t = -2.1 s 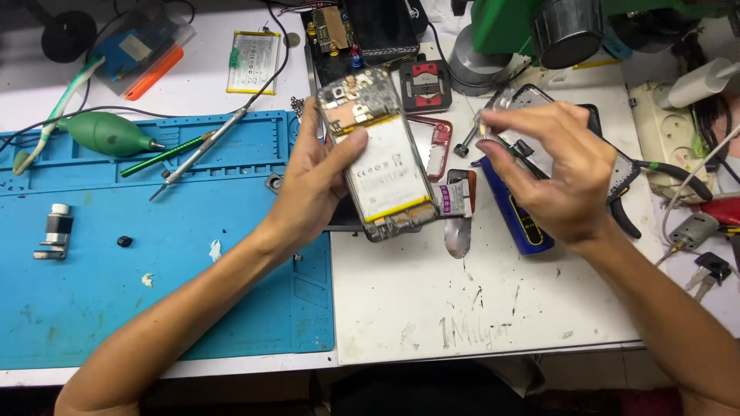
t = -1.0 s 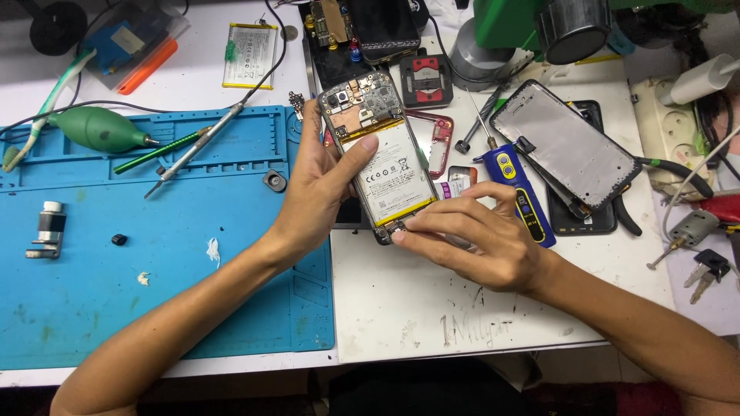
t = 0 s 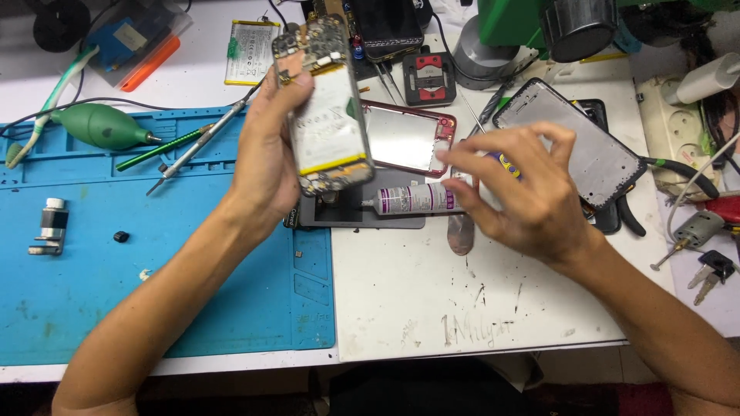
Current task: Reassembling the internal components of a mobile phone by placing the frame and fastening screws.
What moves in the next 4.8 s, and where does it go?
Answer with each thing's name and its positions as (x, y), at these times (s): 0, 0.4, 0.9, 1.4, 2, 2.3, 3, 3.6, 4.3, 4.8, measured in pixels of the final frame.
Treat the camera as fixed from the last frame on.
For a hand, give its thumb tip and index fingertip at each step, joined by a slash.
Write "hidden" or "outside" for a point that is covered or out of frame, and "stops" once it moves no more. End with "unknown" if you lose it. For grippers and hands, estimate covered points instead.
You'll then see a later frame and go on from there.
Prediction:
phone body with exposed battery: (324, 110) (314, 105) (319, 106) (329, 117) (353, 125) (376, 145) (381, 157) (383, 166) (378, 163) (430, 149)
red phone frame: (405, 139) (405, 139) (453, 98) (459, 110) (470, 104) (429, 123) (449, 112) (394, 153) (382, 149) (438, 136)
left hand: (311, 86)/(309, 79) (302, 79)/(303, 62) (304, 79)/(323, 68) (276, 79)/(347, 69) (323, 110)/(338, 71) (367, 147)/(375, 103) (368, 158)/(392, 97) (385, 166)/(395, 106) (363, 144)/(374, 117) (381, 153)/(329, 62)
right hand: (445, 180)/(447, 156) (431, 183)/(440, 111) (489, 112)/(509, 111) (503, 156)/(461, 134) (538, 115)/(472, 90) (444, 202)/(438, 138) (468, 187)/(464, 128) (414, 229)/(409, 164) (408, 223)/(416, 173) (502, 171)/(484, 143)

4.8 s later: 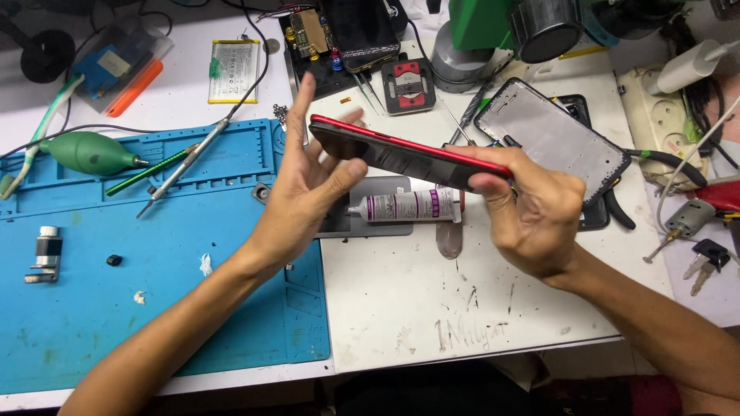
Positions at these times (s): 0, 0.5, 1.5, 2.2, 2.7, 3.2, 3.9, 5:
phone body with exposed battery: (407, 159) (410, 167) (418, 186) (416, 176) (406, 220) (408, 174) stops
red phone frame: (409, 148) (410, 142) (404, 124) (412, 146) (406, 209) (408, 169) (423, 130) (404, 146)
left hand: (358, 166)/(303, 79) (352, 158)/(360, 137) (370, 181)/(382, 157) (384, 201)/(386, 190) (381, 207)/(393, 199) (361, 184)/(374, 156) (365, 164)/(381, 157) (303, 115)/(346, 123)
right hand: (478, 177)/(462, 150) (479, 148)/(457, 148) (449, 191)/(468, 187) (473, 171)/(487, 155) (434, 212)/(423, 200) (461, 176)/(473, 157) (455, 168)/(470, 162) (486, 171)/(496, 158)

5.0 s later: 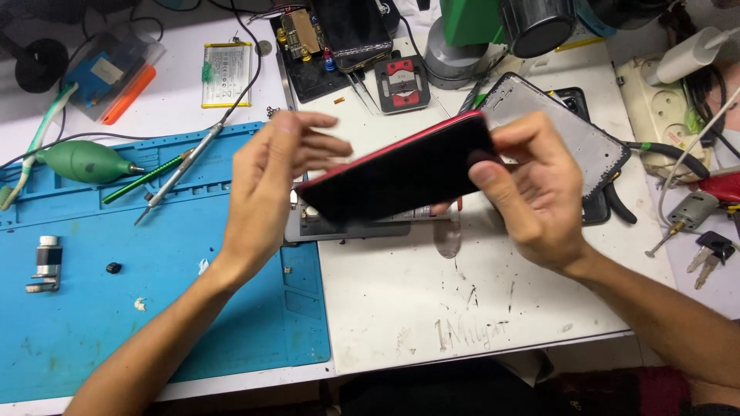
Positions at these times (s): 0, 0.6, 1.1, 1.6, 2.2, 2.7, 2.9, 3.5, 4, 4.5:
phone body with exposed battery: (400, 173) (339, 162) (332, 165) (295, 167) (295, 155) (379, 285) (379, 274) (392, 267) (391, 259) (388, 253)
red phone frame: (395, 147) (339, 162) (334, 165) (299, 167) (296, 155) (380, 285) (380, 274) (392, 267) (392, 259) (388, 253)
white and purple glue tube: (412, 215) (412, 215) (412, 215) (395, 208) (413, 172) stops
grey precision screwdriver: (471, 101) (471, 101) (471, 101) (471, 101) (471, 101) (471, 101) (445, 130) (423, 122) (455, 132) (442, 225)
left hand: (289, 120)/(336, 125) (337, 155)/(333, 119) (328, 152)/(337, 122) (277, 114)/(319, 135) (285, 124)/(302, 123) (392, 278)/(424, 244) (388, 265)/(417, 227) (407, 253)/(413, 181) (401, 241)/(408, 220) (400, 234)/(399, 228)
right hand: (479, 170)/(489, 157) (420, 232)/(405, 202) (420, 230)/(410, 181) (414, 226)/(398, 197) (479, 123)/(471, 111) (483, 120)/(479, 107) (470, 132)/(444, 130) (457, 112)/(462, 101) (473, 143)/(479, 131) (449, 224)/(478, 202)

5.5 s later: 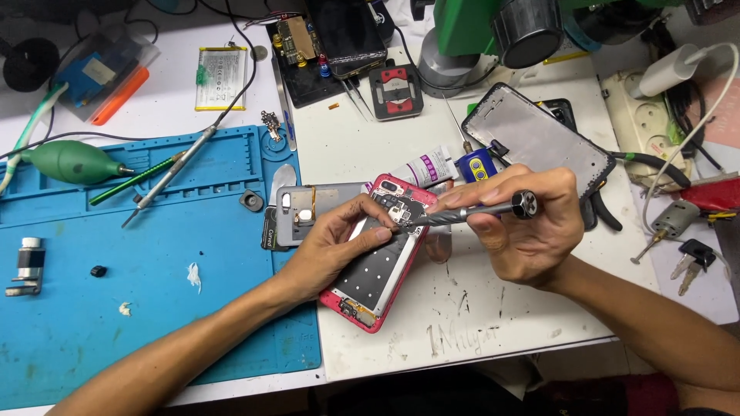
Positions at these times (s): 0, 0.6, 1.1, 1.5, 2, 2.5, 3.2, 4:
phone body with exposed battery: (378, 253) (378, 253) (385, 248) (387, 206) (421, 265) (435, 281) (430, 250) (437, 248)
red phone frame: (378, 253) (378, 253) (385, 248) (387, 206) (421, 265) (435, 281) (430, 250) (437, 248)
grey phone back cover: (324, 208) (324, 208) (324, 208) (324, 208) (324, 208) (324, 208) (323, 163) (324, 164)
grey precision screwdriver: (462, 215) (451, 200) (447, 222) (504, 224) (542, 171) (535, 130) (453, 189) (451, 162)
left hand: (388, 232)/(388, 228) (390, 236)/(393, 223) (386, 247)/(373, 166) (379, 240)/(372, 158) (392, 277)/(403, 234) (399, 276)/(414, 243) (406, 280)/(402, 201) (412, 284)/(395, 241)
right hand: (478, 211)/(498, 197) (462, 203)/(469, 180) (465, 223)/(486, 213) (607, 248)/(502, 222) (576, 159)/(662, 149) (566, 117)/(641, 94) (471, 191)/(528, 174) (465, 168)/(506, 148)

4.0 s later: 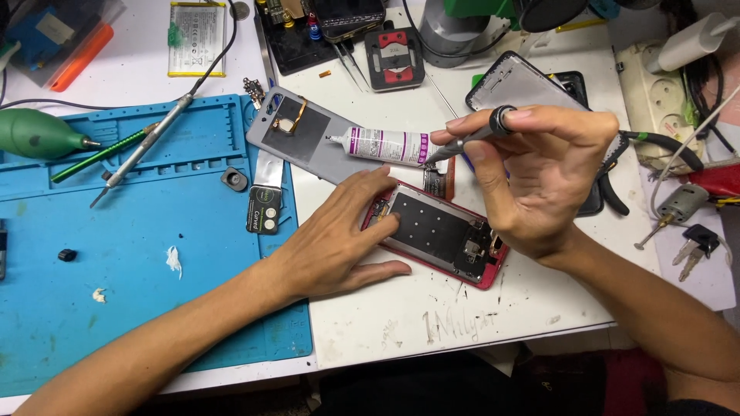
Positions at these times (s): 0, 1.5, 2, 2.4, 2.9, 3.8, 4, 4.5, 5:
phone body with exposed battery: (437, 233) (436, 278) (455, 242) (453, 245) (450, 243) (447, 233) stops
red phone frame: (437, 233) (436, 278) (455, 242) (453, 245) (450, 243) (447, 233) stops
grey precision screwdriver: (465, 139) (487, 147) (463, 145) (457, 152) (467, 130) (446, 142) (446, 143) (446, 144) (434, 176)
left hand: (410, 271)/(392, 226) (405, 312)/(430, 206) (391, 249)/(423, 206) (398, 254)/(408, 221) (412, 265)/(427, 209) (418, 265)/(412, 200) stops
right hand: (474, 146)/(525, 124) (494, 149)/(554, 133) (469, 146)/(506, 119) (461, 148)/(497, 122) (486, 109)/(522, 82) (466, 125)/(495, 98) (465, 126)/(494, 100) (465, 128)/(493, 105) (421, 189)/(470, 161)

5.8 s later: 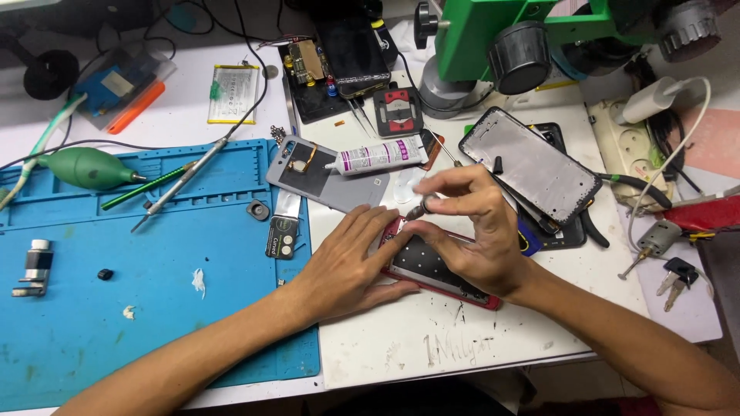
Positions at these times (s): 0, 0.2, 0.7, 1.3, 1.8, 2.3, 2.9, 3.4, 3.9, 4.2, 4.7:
grey precision screwdriver: (419, 210) (425, 214) (421, 201) (435, 191) (420, 206) (432, 210) (427, 220) (425, 221) (416, 225) (410, 227) (407, 225)
left hand: (416, 289)/(413, 231) (417, 289)/(412, 233) (417, 288)/(411, 233) (406, 257)/(386, 235) (387, 234)/(380, 226) (381, 230)/(379, 227) (383, 234)/(380, 227) (384, 234)/(380, 230) (399, 249)/(394, 213) (399, 249)/(392, 215) (399, 251)/(391, 220)
right hand: (409, 221)/(433, 204) (416, 215)/(440, 206) (422, 202)/(439, 190) (456, 186)/(483, 165) (440, 205)/(464, 189) (456, 214)/(470, 206) (445, 224)/(443, 212) (436, 220)/(456, 203) (425, 231)/(425, 214) (413, 244)/(437, 217) (416, 232)/(427, 215)

